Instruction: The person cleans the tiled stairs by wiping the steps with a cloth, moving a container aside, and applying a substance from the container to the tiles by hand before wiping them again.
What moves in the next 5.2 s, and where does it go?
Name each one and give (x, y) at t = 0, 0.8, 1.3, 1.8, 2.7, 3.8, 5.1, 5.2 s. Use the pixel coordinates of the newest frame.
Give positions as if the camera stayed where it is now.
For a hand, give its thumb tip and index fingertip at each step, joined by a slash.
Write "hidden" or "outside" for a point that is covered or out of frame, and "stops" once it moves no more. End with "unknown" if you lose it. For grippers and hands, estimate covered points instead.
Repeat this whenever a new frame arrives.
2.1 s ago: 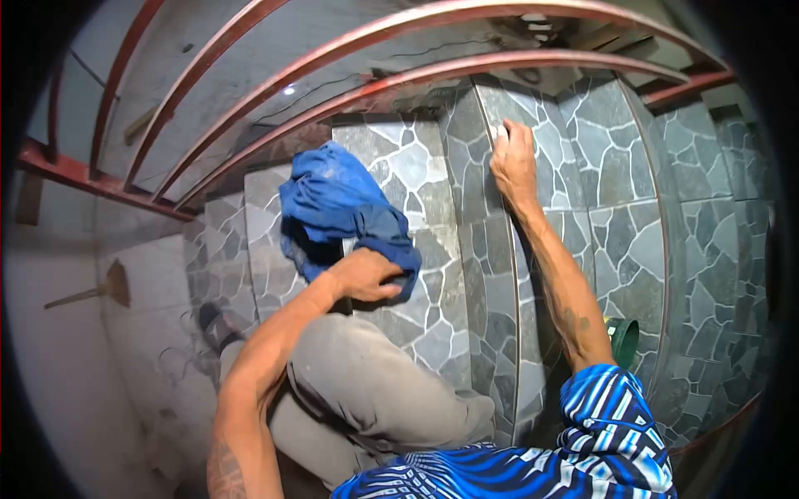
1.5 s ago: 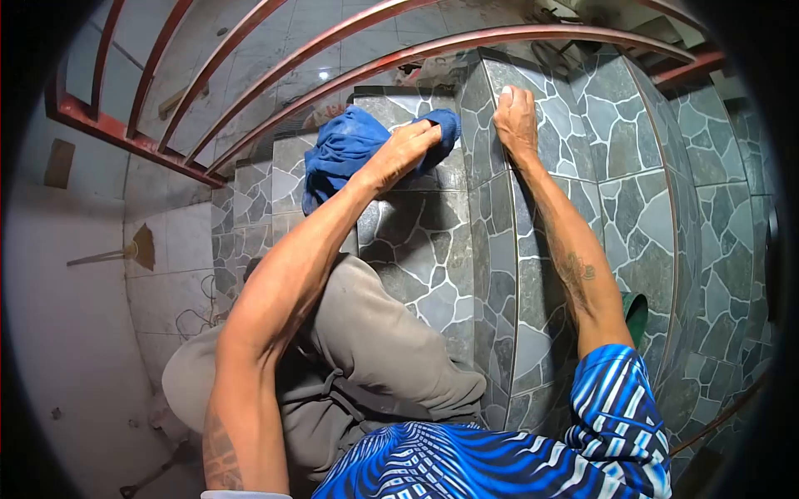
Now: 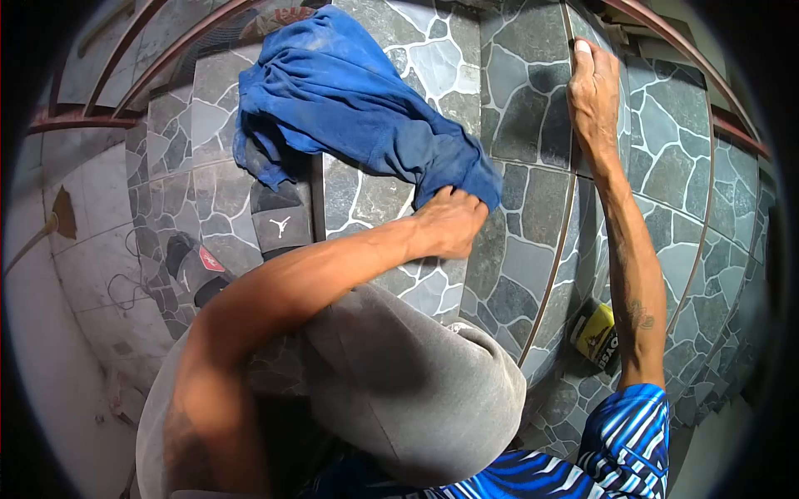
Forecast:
left hand: (467, 232)/(473, 207) (475, 229)/(475, 196) (473, 245)/(472, 206) (470, 238)/(469, 199) (475, 220)/(471, 186) (471, 240)/(472, 198) (480, 211)/(470, 179) (475, 221)/(467, 188)
right hand: (580, 46)/(580, 40) (575, 44)/(576, 40) (574, 46)/(576, 38) (572, 47)/(572, 37) (567, 48)/(574, 40) (561, 48)/(571, 42) stops

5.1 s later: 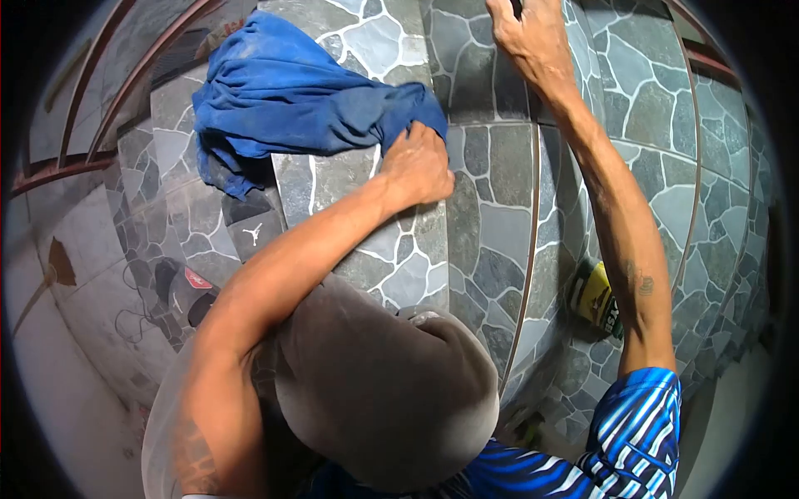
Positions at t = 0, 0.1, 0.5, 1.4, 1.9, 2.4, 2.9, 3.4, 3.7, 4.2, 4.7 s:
left hand: (447, 183)/(432, 151) (443, 194)/(430, 161) (433, 197)/(426, 166) (428, 219)/(424, 183) (439, 223)/(431, 184) (433, 215)/(428, 178) (435, 227)/(428, 188) (460, 231)/(451, 187) (454, 212)/(449, 171) (449, 212)/(448, 173) (449, 214)/(444, 180)

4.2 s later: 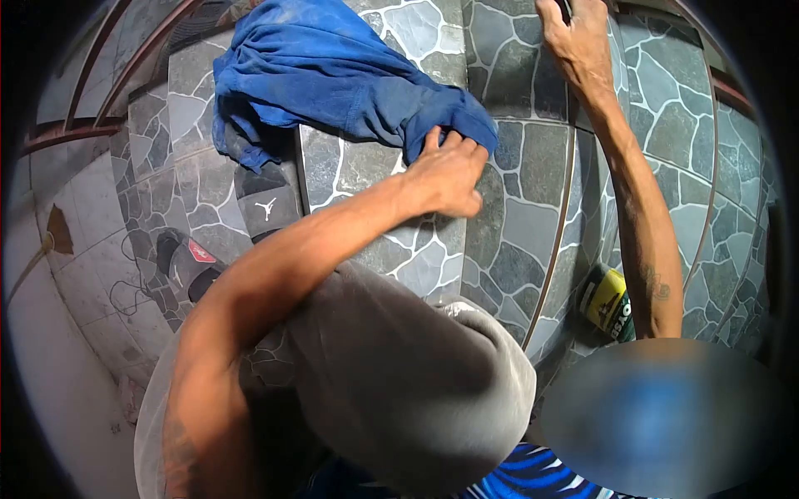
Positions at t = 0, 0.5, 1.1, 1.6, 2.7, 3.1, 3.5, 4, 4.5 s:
blue cloth: (337, 81) (330, 80) (335, 70) (343, 86) (337, 60) (332, 54) (342, 59) (338, 44) (346, 46)
left hand: (477, 203)/(478, 164) (476, 205)/(473, 171) (438, 170)/(437, 143) (430, 214)/(440, 194) (412, 133)/(423, 111) (412, 132)/(425, 111) (425, 155)/(416, 128) (429, 153)/(418, 115) (424, 128)/(426, 97)

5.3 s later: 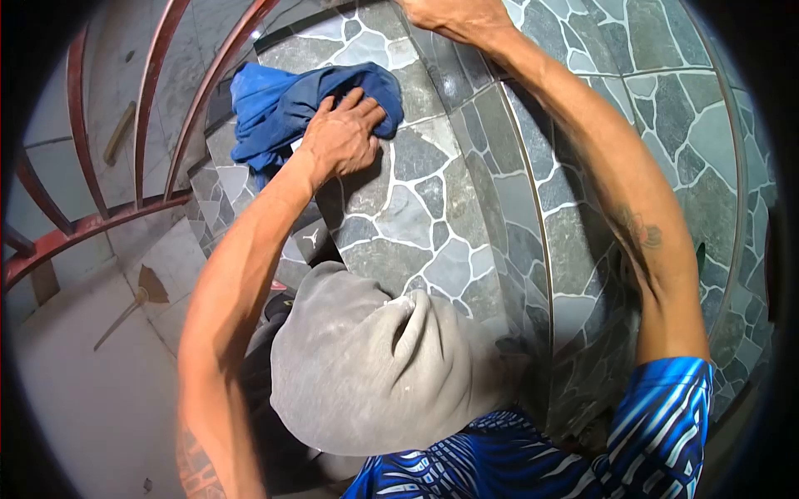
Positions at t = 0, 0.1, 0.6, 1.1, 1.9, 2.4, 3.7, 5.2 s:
blue cloth: (297, 106) (298, 105) (322, 116) (316, 114) (313, 111) (316, 112) (325, 118) (306, 132)
left hand: (377, 142)/(379, 115) (371, 149)/(372, 124) (416, 173)/(426, 141) (405, 167)/(409, 134) (409, 170)/(404, 147) (406, 166)/(404, 141) (426, 173)/(436, 155) (433, 182)/(439, 163)

